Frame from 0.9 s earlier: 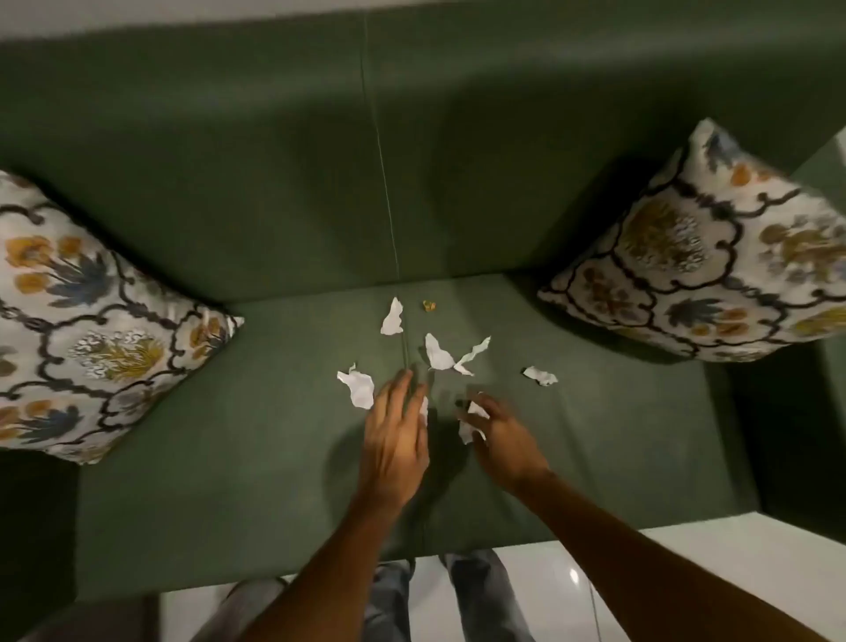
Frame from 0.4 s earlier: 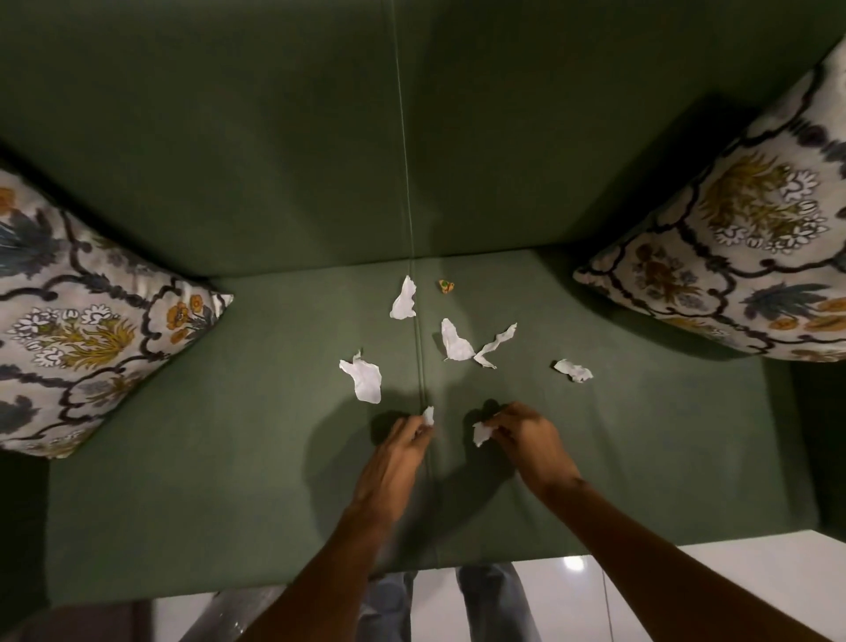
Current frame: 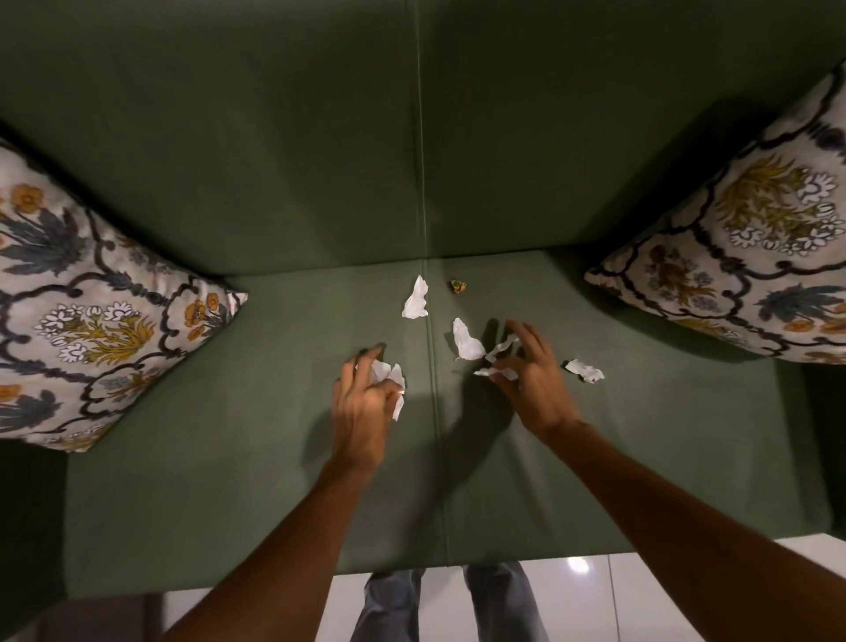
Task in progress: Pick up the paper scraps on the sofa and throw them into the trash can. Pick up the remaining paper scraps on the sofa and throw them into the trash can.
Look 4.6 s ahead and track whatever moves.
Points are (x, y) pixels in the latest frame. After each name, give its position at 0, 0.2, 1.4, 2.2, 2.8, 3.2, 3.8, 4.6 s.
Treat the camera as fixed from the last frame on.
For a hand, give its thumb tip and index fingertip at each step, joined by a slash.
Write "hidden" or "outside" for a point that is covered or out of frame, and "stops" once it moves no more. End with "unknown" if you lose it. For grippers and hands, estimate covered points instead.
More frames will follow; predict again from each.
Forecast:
white paper scrap: (493, 373) (491, 379) (249, 640) hidden hidden hidden hidden hidden
wide white paper scrap: (385, 373) (382, 382) outside outside hidden hidden hidden hidden
pointed white paper scrap: (416, 299) (416, 299) (416, 299) (416, 299) (416, 299) (416, 299) (416, 299) (475, 301)
oblong white paper scrap: (465, 340) (465, 340) (465, 340) (465, 340) (465, 340) (465, 340) (465, 340) (569, 388)
left hand: (394, 391)/(395, 392) (385, 402)/(390, 404) outside outside outside (257, 572)/(231, 535) (418, 349)/(422, 294) (464, 309)/(474, 304)
right hand: (494, 377)/(494, 368) (499, 379)/(491, 370) outside/(254, 641) outside outside (356, 522)/(357, 482) (462, 361)/(458, 319) (561, 390)/(562, 381)

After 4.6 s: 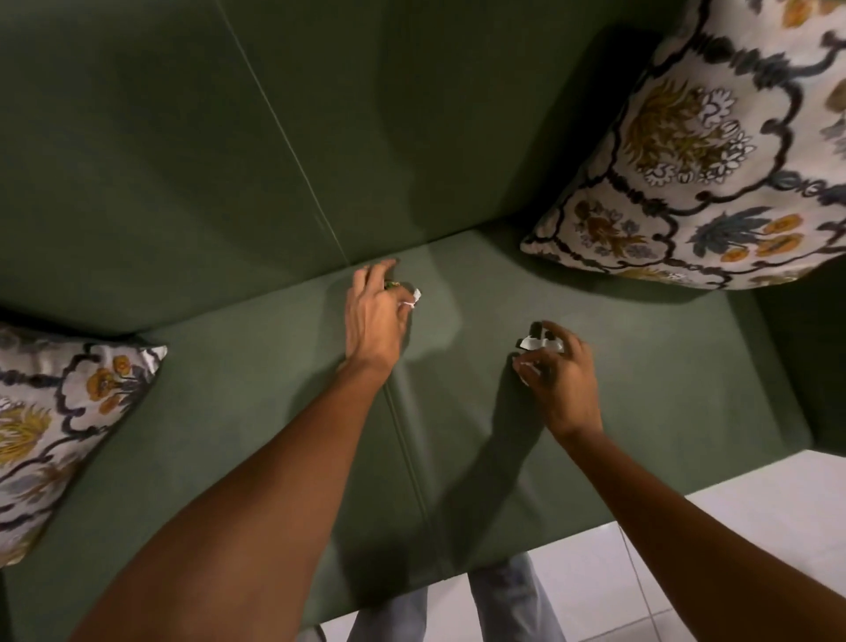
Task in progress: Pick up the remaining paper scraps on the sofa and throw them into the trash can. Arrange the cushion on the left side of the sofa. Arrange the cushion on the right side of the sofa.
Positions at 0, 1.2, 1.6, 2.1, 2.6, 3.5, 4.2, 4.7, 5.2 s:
pointed white paper scrap: (415, 298) outside outside outside hidden hidden hidden hidden hidden
crumpled white paper scrap: (539, 344) outside outside hidden hidden hidden hidden hidden hidden
floral patterned cushion: (46, 417) (46, 417) (46, 417) (46, 417) (46, 417) outside (116, 301) (79, 331) (79, 331)
left hand: (403, 310)/(411, 302) outside outside outside outside outside outside (274, 399)/(275, 406) (714, 199)/(584, 179)
right hand: (521, 372)/(520, 362) outside outside outside outside outside (80, 415)/(185, 325) (370, 361)/(449, 305) outside

